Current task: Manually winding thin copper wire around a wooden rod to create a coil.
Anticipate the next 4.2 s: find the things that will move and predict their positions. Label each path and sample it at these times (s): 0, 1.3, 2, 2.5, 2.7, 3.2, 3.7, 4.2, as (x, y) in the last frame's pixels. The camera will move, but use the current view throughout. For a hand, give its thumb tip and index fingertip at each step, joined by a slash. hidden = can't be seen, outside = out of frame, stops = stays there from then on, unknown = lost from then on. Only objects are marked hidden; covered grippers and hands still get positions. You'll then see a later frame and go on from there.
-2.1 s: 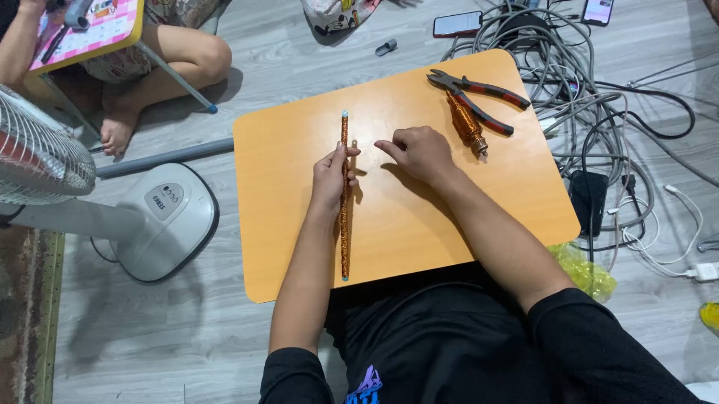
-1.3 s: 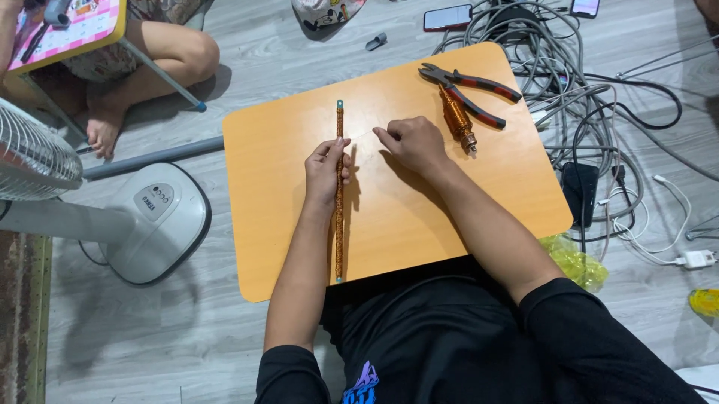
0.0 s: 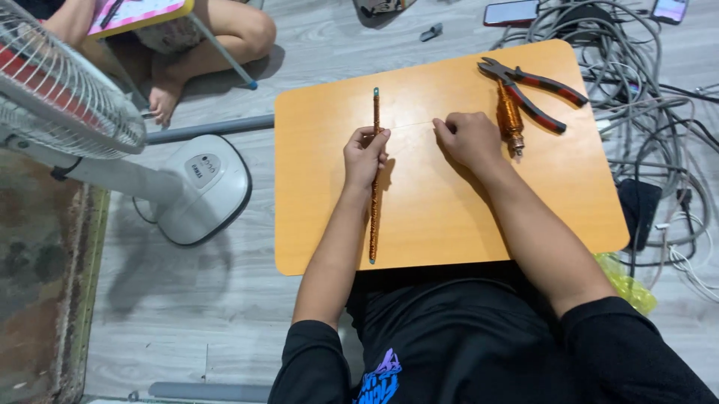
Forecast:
left hand: (386, 131)/(380, 132) (390, 137)/(375, 136) (385, 133)/(376, 138) (393, 133)/(386, 136) (390, 130)/(378, 132) (383, 126)/(387, 132) (388, 128)/(386, 133) (390, 128)/(398, 124)

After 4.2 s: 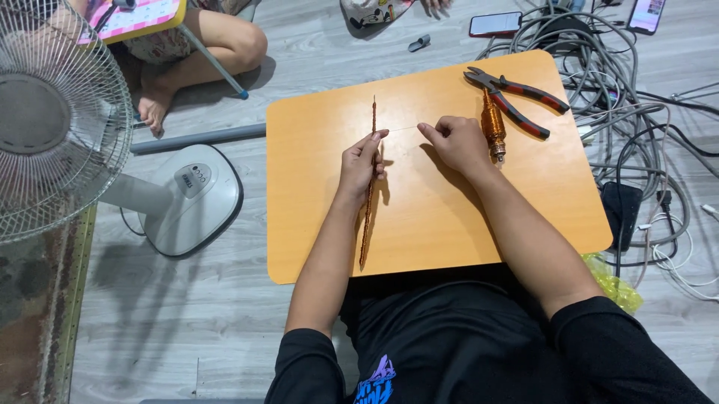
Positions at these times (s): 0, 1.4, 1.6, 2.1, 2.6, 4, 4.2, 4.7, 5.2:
copper-wrapped rod with teal tips: (370, 183) (371, 186) (370, 187) (374, 190) (389, 213) (399, 130) (396, 132) (397, 130) (378, 133)
tapered spool of copper wire: (492, 126) (492, 126) (492, 126) (492, 126) (492, 126) (472, 120) stops
left hand: (377, 135)/(384, 132) (376, 133)/(380, 142) (373, 133)/(383, 145) (389, 142)/(391, 144) (402, 161)/(406, 147) (340, 130)/(330, 130) (343, 131)/(330, 131) (343, 130)/(344, 128) (330, 127)/(328, 126)
right hand: (422, 127)/(436, 140) (417, 131)/(433, 144) (417, 131)/(433, 143) (418, 131)/(432, 143) (416, 140)/(428, 146) (400, 163)/(393, 157) (401, 160)/(392, 153) (408, 148)/(400, 142) (407, 146)/(404, 140)

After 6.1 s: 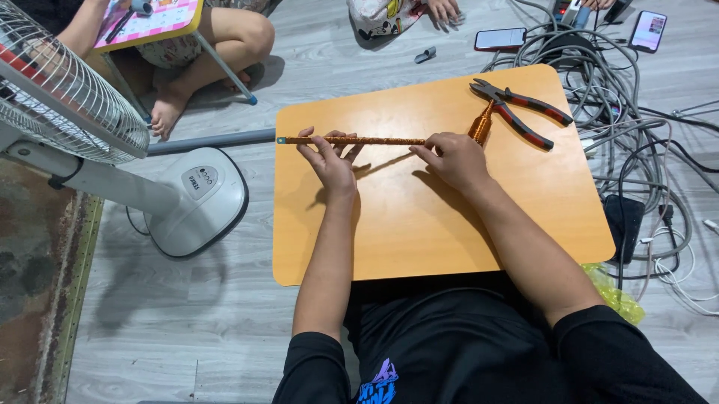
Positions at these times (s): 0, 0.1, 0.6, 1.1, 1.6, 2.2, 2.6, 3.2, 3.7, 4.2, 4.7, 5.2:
copper-wrapped rod with teal tips: (362, 140) (360, 144) (351, 179) (355, 183) (364, 184) (372, 182) (380, 180) (381, 127) (359, 139) (356, 136) (341, 142) (362, 189)
left hand: (312, 136)/(307, 129) (307, 137)/(302, 126) (325, 132)/(332, 118) (345, 133)/(341, 120) (346, 134)/(354, 128) (354, 135)/(364, 129) (344, 135)/(350, 135) (327, 132)/(325, 135) (307, 138)/(302, 135) (302, 138)/(301, 136) (294, 142)/(293, 136) (342, 131)/(359, 125)
right hand: (413, 148)/(428, 152) (412, 149)/(434, 156) (415, 148)/(441, 158) (416, 147)/(441, 158) (417, 142)/(439, 158) (418, 141)/(437, 155) (421, 139)/(428, 137) (414, 151)/(416, 149) (410, 147)/(403, 147) (405, 150)/(421, 157) (406, 151)/(416, 152) (403, 158)/(421, 160)

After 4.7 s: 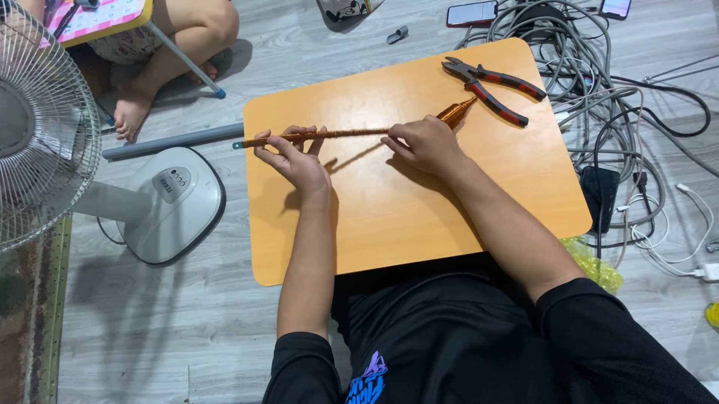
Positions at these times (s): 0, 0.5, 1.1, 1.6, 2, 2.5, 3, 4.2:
copper-wrapped rod with teal tips: (318, 135) (344, 181) (339, 172) (348, 177) (367, 160) (362, 138) (342, 123) (341, 150)
left hand: (268, 137)/(267, 131) (318, 122)/(335, 115) (290, 127)/(317, 140) (330, 124)/(336, 129) (332, 126)/(347, 122) (303, 124)/(321, 120) (296, 127)/(307, 122) (328, 133)/(309, 111)
right hand: (385, 140)/(396, 140) (383, 147)/(402, 147) (385, 151)/(404, 153) (388, 146)/(405, 149) (393, 131)/(409, 142) (392, 142)/(403, 147) (393, 144)/(388, 138) (389, 144)/(388, 143)

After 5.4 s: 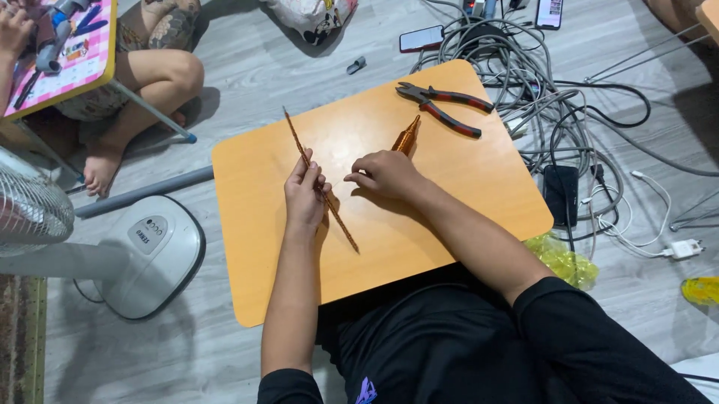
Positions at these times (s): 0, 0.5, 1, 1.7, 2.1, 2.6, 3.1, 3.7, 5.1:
left hand: (314, 165)/(308, 149) (315, 165)/(309, 151) (311, 167)/(305, 154) (326, 165)/(318, 151) (314, 164)/(312, 154) (308, 163)/(321, 155) stops

